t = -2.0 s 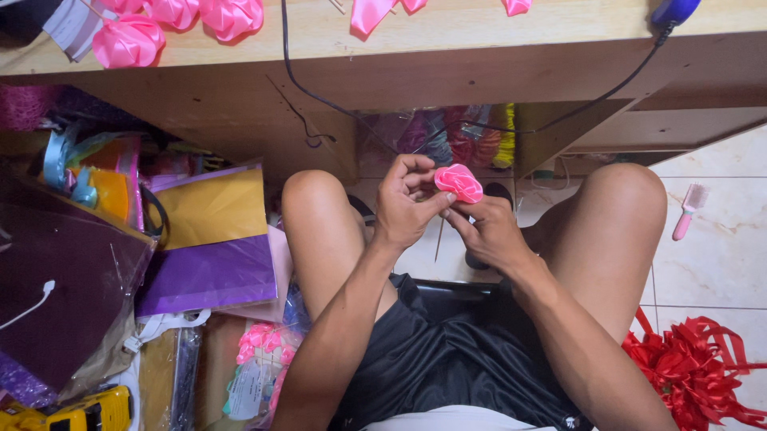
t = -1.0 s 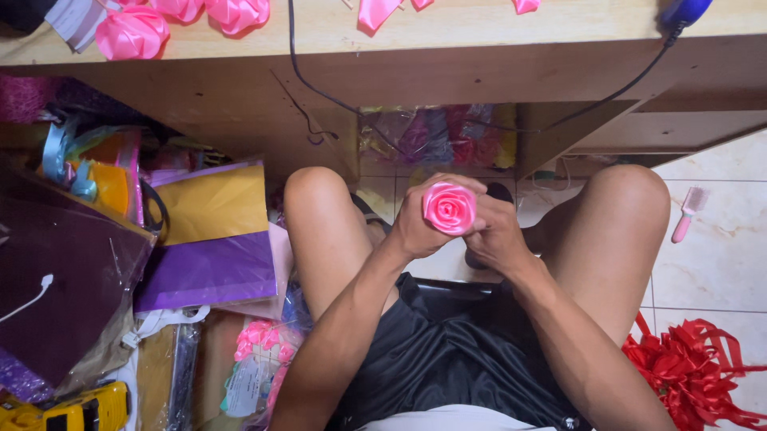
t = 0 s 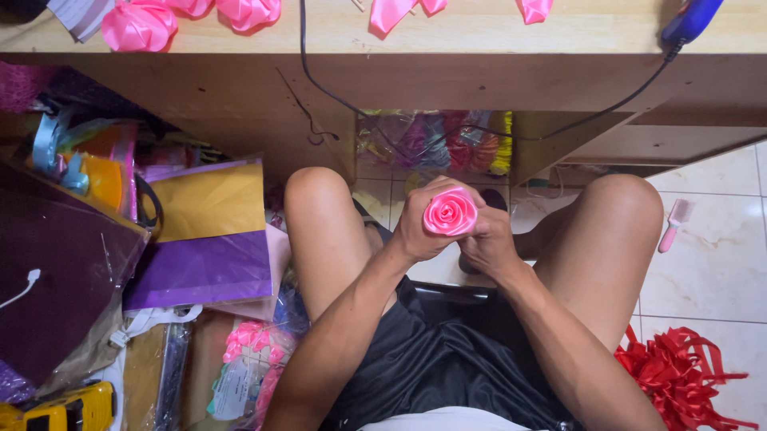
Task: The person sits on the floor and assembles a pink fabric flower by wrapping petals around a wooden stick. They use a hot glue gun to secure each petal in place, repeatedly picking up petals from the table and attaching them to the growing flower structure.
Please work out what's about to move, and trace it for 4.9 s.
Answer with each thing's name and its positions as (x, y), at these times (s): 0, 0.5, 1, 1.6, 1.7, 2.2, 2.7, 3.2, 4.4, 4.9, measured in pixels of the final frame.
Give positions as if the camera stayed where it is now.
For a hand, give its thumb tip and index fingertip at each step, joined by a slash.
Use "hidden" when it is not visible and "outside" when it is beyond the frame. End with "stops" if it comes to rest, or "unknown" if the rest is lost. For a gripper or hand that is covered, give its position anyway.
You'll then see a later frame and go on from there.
pink fabric rose on a wooden stick: (451, 212) (437, 199) (431, 213) (440, 200) (438, 200) (426, 193) (410, 182) (408, 179) (401, 177) (395, 175)
pink fabric petal: (535, 10) (535, 10) (518, 44) (475, 185) (476, 187) (460, 176) (453, 161) (450, 158) (442, 152) (435, 149)
blue hot glue gun: (692, 20) (692, 20) (692, 20) (692, 20) (692, 20) outside (555, 162) (532, 167) (510, 185) (502, 196)
left hand: (489, 231)/(480, 205) (474, 213)/(456, 198) (469, 214)/(453, 204) (459, 204)/(458, 189) (457, 202)/(457, 189) (452, 200)/(441, 186) (449, 183)/(434, 170) (447, 181)/(431, 166) (437, 176)/(421, 164) (432, 173)/(415, 161)
right hand: (446, 219)/(452, 226) (482, 165)/(481, 160) (525, 54)/(524, 56) (491, 181)/(495, 162) (552, 144)/(564, 130) outside (534, 178)/(540, 173) (517, 185)/(525, 188) (499, 199)/(507, 200) (492, 210)/(503, 210)

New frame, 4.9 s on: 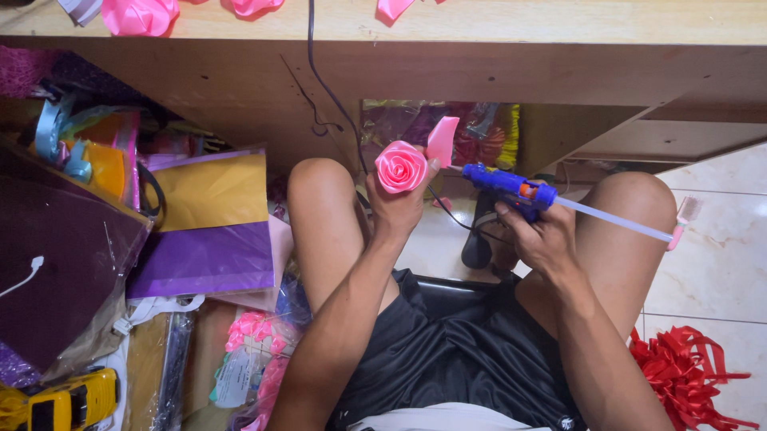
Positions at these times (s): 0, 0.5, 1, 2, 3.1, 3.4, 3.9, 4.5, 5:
pink fabric rose on a wooden stick: (400, 166) (406, 169) (439, 199) (488, 194) (665, 143) (522, 182) (509, 189) (494, 191) (493, 186)
pink fabric petal: (442, 140) (451, 146) (481, 170) hidden (458, 165) (466, 179) (470, 182) (471, 191) hidden
blue hot glue gun: (509, 189) (606, 124) outside (718, 14) stops
left hand: (439, 164)/(422, 152) (441, 168)/(427, 157) (466, 195)/(457, 178) (463, 192)/(465, 185) (451, 178)/(450, 180) (462, 188)/(456, 186) (464, 191)/(459, 187) (473, 201)/(467, 195) (478, 206)/(475, 190)
right hand: (498, 204)/(510, 204) (579, 139)/(602, 115) outside/(714, 14) (511, 169)/(512, 153) (605, 164)/(598, 167) (516, 197)/(514, 208) (502, 199)/(504, 211) (490, 204)/(491, 214) (487, 206)/(484, 213)

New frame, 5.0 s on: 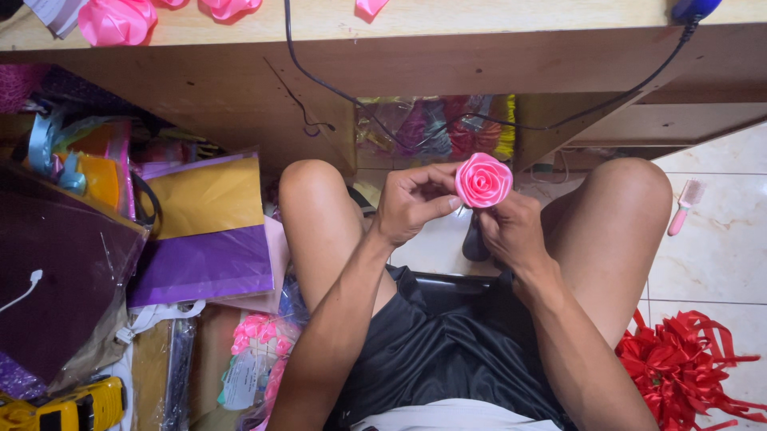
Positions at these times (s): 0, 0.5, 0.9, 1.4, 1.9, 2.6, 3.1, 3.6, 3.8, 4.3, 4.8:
pink fabric rose on a wooden stick: (483, 181) (469, 178) (463, 178) (470, 185) (450, 210) (428, 200) (419, 210) (406, 188) (410, 185) (401, 181) (395, 176)
pink fabric petal: (370, 6) (370, 6) (370, 6) (370, 6) (370, 6) (370, 6) (367, 3) (458, 161) (459, 170) (450, 167) (437, 158)
blue hot glue gun: (694, 10) (694, 10) (694, 10) (694, 10) (694, 10) (694, 10) (694, 10) (694, 10) (694, 10) outside (529, 159)
left hand: (467, 202)/(463, 186) (461, 192)/(440, 159) (458, 184)/(433, 158) (470, 215)/(456, 146) (489, 233)/(485, 202) (468, 208)/(452, 188) (459, 203)/(448, 191) (452, 186)/(437, 165) (456, 183)/(441, 161) (444, 176)/(427, 157) (436, 171)/(419, 159)
right hand: (479, 201)/(476, 208) (456, 203)/(455, 217) (443, 206)/(441, 214) (457, 204)/(459, 215) (456, 210)/(460, 229) (455, 29)/(457, 25) (372, 11)/(382, 35) (454, 199)/(451, 198) (476, 186)/(477, 184) outside (511, 177)/(517, 171)

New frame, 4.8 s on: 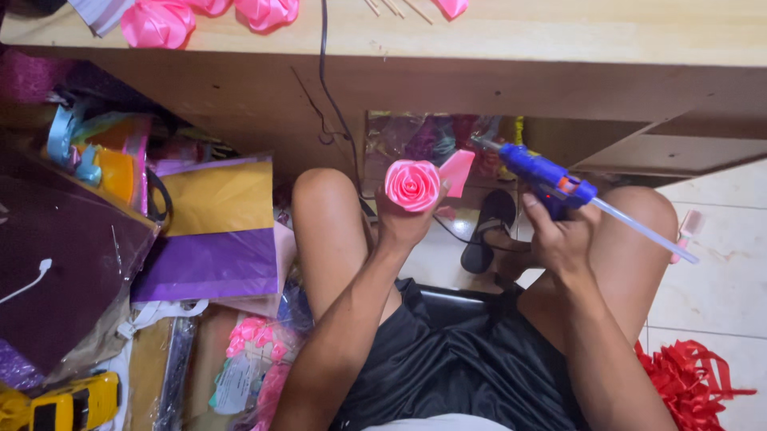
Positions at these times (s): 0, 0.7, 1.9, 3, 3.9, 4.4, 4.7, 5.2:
pink fabric rose on a wooden stick: (412, 186) (415, 182) (405, 180) (415, 189) (453, 228) (460, 186) (556, 184) (523, 191)
pink fabric petal: (455, 171) (458, 169) (448, 161) (459, 169) (498, 208) (479, 191) (469, 181) (460, 177)
blue hot glue gun: (548, 177) (539, 182) (514, 200) (732, 48) (687, 32) stops
left hand: (453, 183)/(437, 171) (450, 178)/(434, 166) (438, 176)/(420, 165) (450, 187)/(432, 169) (471, 226)/(467, 220) (463, 196)/(448, 208) (464, 190)/(460, 187) (463, 184)/(457, 182)
right hand: (525, 193)/(531, 188) (516, 193)/(524, 192) (504, 213)/(512, 213) (679, 58)/(696, 69) (475, 216)/(463, 187) (450, 203)/(453, 205) (490, 210)/(505, 219) (513, 195)/(519, 208)

